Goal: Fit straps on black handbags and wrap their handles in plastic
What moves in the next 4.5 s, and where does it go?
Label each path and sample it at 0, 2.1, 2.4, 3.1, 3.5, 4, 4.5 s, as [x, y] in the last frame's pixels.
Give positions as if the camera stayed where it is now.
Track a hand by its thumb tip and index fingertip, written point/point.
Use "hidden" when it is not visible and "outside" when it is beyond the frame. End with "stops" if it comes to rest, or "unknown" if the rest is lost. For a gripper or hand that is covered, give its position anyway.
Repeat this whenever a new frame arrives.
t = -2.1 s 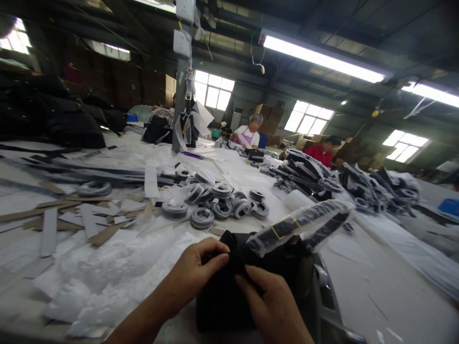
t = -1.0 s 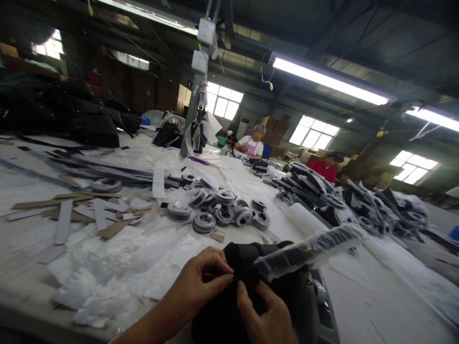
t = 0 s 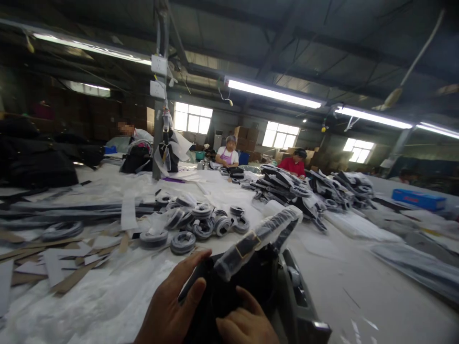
black handbag with plastic-wrapped handle: [237, 298] hidden [258, 253] [258, 253] [258, 253] [258, 253] [241, 276]
coiled strap in plastic: hidden [218, 188] [238, 175] [297, 191] [305, 199] [315, 203] [275, 264]
left hand: [204, 277]/[209, 253] [209, 180]/[214, 189] [224, 160]/[233, 167] [293, 178]/[293, 186] [305, 209]/[301, 196] [321, 195]/[309, 196] [267, 219]/[261, 230]

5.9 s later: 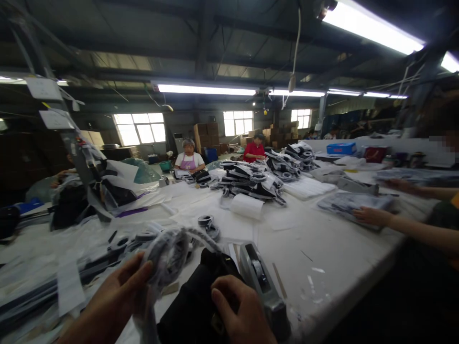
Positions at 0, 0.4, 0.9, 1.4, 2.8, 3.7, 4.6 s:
black handbag with plastic-wrapped handle: [197, 306] [170, 299] [178, 300] [194, 302] [193, 297] [187, 299] [193, 303]
coiled strap in plastic: [166, 255] [147, 242] [155, 255] [171, 250] [180, 245] [175, 249] [177, 256]
white and brown cardboard strip: hidden [217, 256] [218, 255] [219, 255] [192, 256] hidden [168, 272]
left hand: [165, 262]/[162, 250] [147, 258]/[138, 244] [151, 263]/[147, 253] [164, 256]/[166, 244] [177, 255]/[173, 250] [169, 264]/[170, 254] [161, 278]/[169, 258]
right hand: [213, 292]/[210, 293] [235, 267]/[229, 263] [213, 255]/[219, 248] [220, 262]/[223, 260] [196, 256]/[193, 258] [165, 264]/[162, 258] [174, 279]/[171, 269]

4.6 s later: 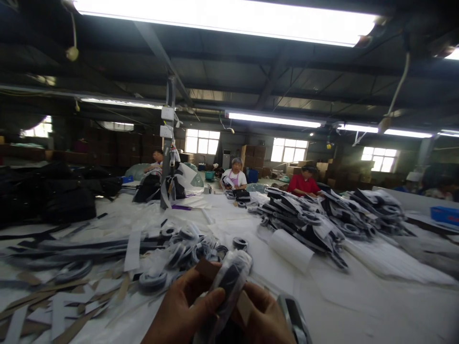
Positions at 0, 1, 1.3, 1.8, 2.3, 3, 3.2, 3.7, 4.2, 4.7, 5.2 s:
black handbag with plastic-wrapped handle: [228, 333] outside outside outside outside outside outside outside outside outside outside
coiled strap in plastic: [235, 272] [250, 279] [251, 279] [250, 282] [252, 281] [243, 283] [241, 283] [240, 284] [247, 289] [243, 291] [245, 293]
white and brown cardboard strip: [224, 285] [235, 304] [234, 304] [234, 300] [237, 296] [230, 303] [228, 304] [227, 307] [235, 308] [227, 309] [230, 313]
piece of clear tape: hidden hidden hidden hidden hidden hidden hidden outside outside [231, 313] [233, 315]
left hand: [224, 288]/[224, 270] [236, 305]/[238, 285] [232, 312]/[235, 291] [220, 317]/[231, 282] [235, 307]/[239, 277] [231, 305]/[227, 287] [230, 304]/[226, 288] [230, 308]/[226, 289] [234, 312]/[233, 294] [233, 319]/[233, 299] [228, 313]/[235, 297]

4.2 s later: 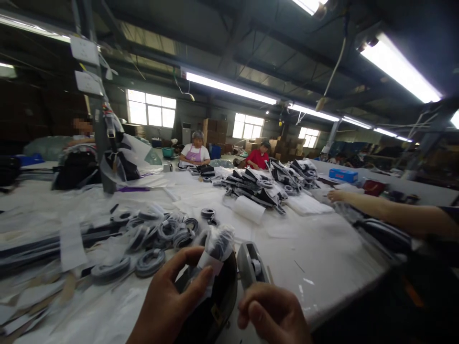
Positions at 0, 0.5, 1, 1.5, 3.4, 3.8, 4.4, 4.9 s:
black handbag with plastic-wrapped handle: [215, 304] [209, 312] [214, 304] [203, 297] [207, 292] stops
coiled strap in plastic: [219, 246] [216, 248] [218, 250] [214, 240] [217, 218] stops
brown hang tag with string and small pouch: hidden hidden hidden hidden [170, 268] [169, 242] [180, 277] [218, 330]
piece of clear tape: [242, 296] [207, 267] [209, 268] [216, 261] hidden hidden hidden hidden
left hand: [210, 265]/[207, 253] [209, 271]/[208, 257] [205, 268]/[210, 254] [219, 262]/[208, 252] [177, 255]/[176, 249] [164, 228]/[161, 231] [173, 243]/[171, 247] [177, 304]/[184, 293]
right hand: [242, 299]/[233, 310] [206, 267]/[218, 290] [207, 265]/[214, 282] [224, 259]/[229, 228] unknown

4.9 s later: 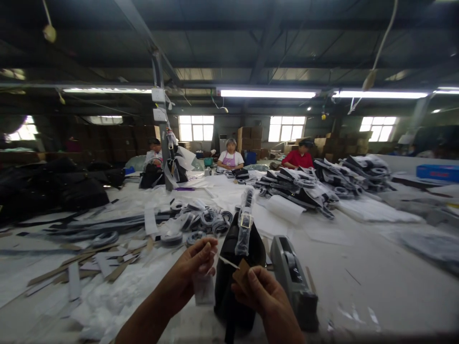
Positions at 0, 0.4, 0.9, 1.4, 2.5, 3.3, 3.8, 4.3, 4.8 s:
brown hang tag with string and small pouch: [242, 275] [257, 279] [259, 272] [250, 274] [247, 272] [274, 266] [258, 254] [254, 253] [255, 251]
left hand: [212, 245]/[217, 244] [236, 283]/[235, 288] [246, 295]/[252, 295] [234, 250]/[238, 253] [240, 249]/[245, 255] [234, 236]/[241, 241] [248, 246]/[250, 245] [236, 243]/[238, 238] [243, 244]/[248, 236]
right hand: [249, 270]/[245, 279] [263, 273]/[259, 282] [264, 274]/[261, 271] [271, 288]/[266, 273] [245, 291]/[239, 264] [269, 254]/[265, 263] [245, 236]/[247, 247] [247, 249]/[242, 243] [242, 239]/[240, 239]

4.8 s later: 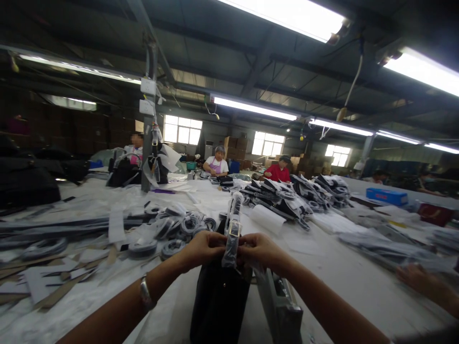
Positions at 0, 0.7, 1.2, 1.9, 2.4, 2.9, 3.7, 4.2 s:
black handbag with plastic-wrapped handle: [222, 291] [222, 291] [222, 291] [222, 291] [222, 291] [224, 291] [225, 297] [230, 298]
brown hang tag with string and small pouch: [244, 262] [245, 257] [237, 239] [225, 250] [208, 265] [216, 280] [231, 306] [225, 306]
left hand: [233, 254]/[238, 245] [215, 242]/[217, 229] [233, 247]/[230, 224] [222, 247]/[221, 227] [213, 263]/[219, 256] unknown
right hand: [233, 248]/[229, 248] [251, 258]/[248, 258] [234, 245]/[235, 225] [243, 238]/[241, 222] [233, 249]/[231, 240] [234, 242]/[228, 239] [233, 245]/[229, 241] [237, 239]/[233, 236]

